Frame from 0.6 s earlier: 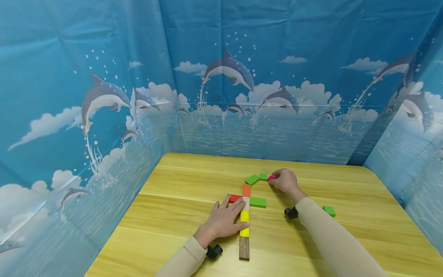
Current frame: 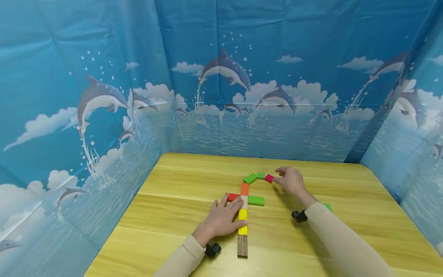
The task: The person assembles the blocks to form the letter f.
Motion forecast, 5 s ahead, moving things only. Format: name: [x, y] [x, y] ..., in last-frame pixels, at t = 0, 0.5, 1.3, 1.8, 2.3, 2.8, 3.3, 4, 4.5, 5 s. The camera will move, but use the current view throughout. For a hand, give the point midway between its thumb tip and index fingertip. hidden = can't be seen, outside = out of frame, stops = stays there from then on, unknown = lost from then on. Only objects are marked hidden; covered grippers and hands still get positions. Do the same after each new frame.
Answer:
small green block: [328, 207] [328, 207] [328, 207] [328, 207] [326, 209] [325, 209] [324, 210] [321, 207] [315, 203] [304, 197]
right hand: [281, 175] [290, 179] [315, 192] [326, 202] [328, 208] [328, 209] [328, 210] [323, 207] [318, 202] [308, 195]

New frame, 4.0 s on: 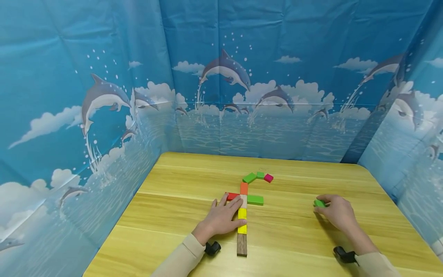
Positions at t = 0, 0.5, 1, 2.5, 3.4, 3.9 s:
small green block: [320, 204] [314, 199] [304, 193] [278, 188] [273, 187] [273, 185]
right hand: [322, 204] [317, 199] [307, 192] [283, 187] [278, 186] [278, 185]

